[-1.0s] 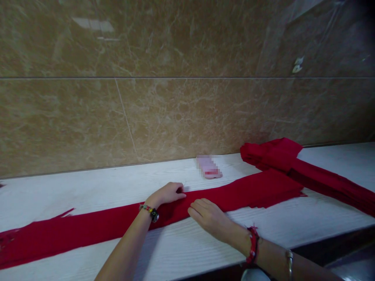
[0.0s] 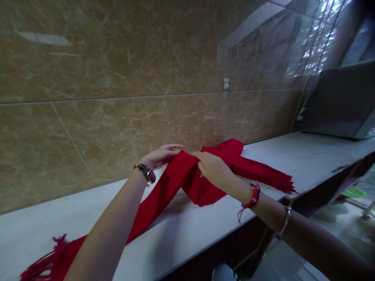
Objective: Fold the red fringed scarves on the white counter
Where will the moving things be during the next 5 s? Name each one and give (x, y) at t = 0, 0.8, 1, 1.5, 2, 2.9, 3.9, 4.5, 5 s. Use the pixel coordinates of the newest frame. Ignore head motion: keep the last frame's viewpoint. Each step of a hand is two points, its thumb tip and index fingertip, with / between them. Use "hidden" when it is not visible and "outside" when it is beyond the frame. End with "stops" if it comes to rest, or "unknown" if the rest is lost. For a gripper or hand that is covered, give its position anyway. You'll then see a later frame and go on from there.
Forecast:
red fringed scarf: (178, 169) (205, 180) (196, 185) (188, 186) (192, 182) (183, 193) (173, 210) (164, 219) (167, 219)
left hand: (181, 154)/(185, 149) (216, 168)/(216, 165) (205, 172)/(203, 167) (184, 201)/(189, 190) (190, 197)/(195, 185) (204, 192)/(204, 180) (149, 210)/(152, 204) (120, 223)/(114, 230) (109, 234)/(113, 232)
right hand: (199, 162)/(192, 157) (236, 177)/(227, 171) (235, 175)/(228, 170) (227, 174)/(220, 173) (224, 178)/(217, 176) (210, 175)/(207, 167) (165, 200)/(162, 192) (156, 213)/(154, 209) (158, 209)/(155, 211)

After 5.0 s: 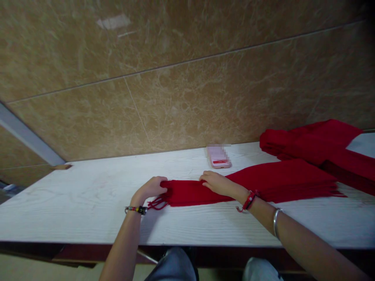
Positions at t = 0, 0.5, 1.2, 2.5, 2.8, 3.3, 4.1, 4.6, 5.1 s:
red fringed scarf: (211, 194) (223, 185) (225, 187) (229, 186) stops
left hand: (164, 189)/(166, 188) (161, 201)/(168, 199) (139, 205)/(147, 206) (163, 190)/(166, 187) (135, 196)/(136, 195) (133, 198)/(134, 197) (168, 192)/(169, 183) (172, 195)/(174, 184) (174, 202)/(179, 199)
right hand: (203, 184)/(200, 184) (194, 197)/(187, 185) (192, 207)/(183, 193) stops

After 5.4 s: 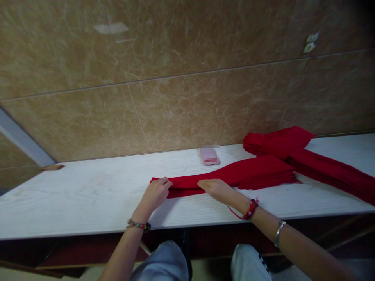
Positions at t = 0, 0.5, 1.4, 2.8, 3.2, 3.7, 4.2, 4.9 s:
red fringed scarf: (217, 175) (217, 175) (215, 176) (216, 175) (215, 176) (208, 178) stops
left hand: (165, 189)/(171, 187) (164, 189)/(170, 188) (171, 196)/(182, 188) (175, 189)/(179, 189) (169, 193)/(177, 190) (179, 182)/(180, 179) (178, 184)/(176, 184) (181, 182)/(181, 181)
right hand: (206, 188)/(198, 185) (207, 187)/(200, 185) (215, 191)/(203, 188) (203, 187)/(202, 189) (202, 191)/(202, 192) (203, 192)/(201, 192) (202, 193)/(198, 191) (213, 193)/(208, 191)

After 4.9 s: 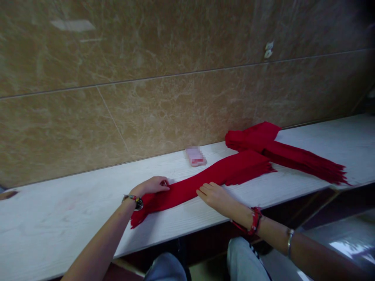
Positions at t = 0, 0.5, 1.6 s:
red fringed scarf: (196, 183) (201, 180) (202, 174)
left hand: (170, 189)/(170, 188) (200, 177)/(199, 176) (200, 172)/(198, 174)
right hand: (203, 195)/(198, 194) (211, 191)/(206, 190) (211, 180)/(202, 174)

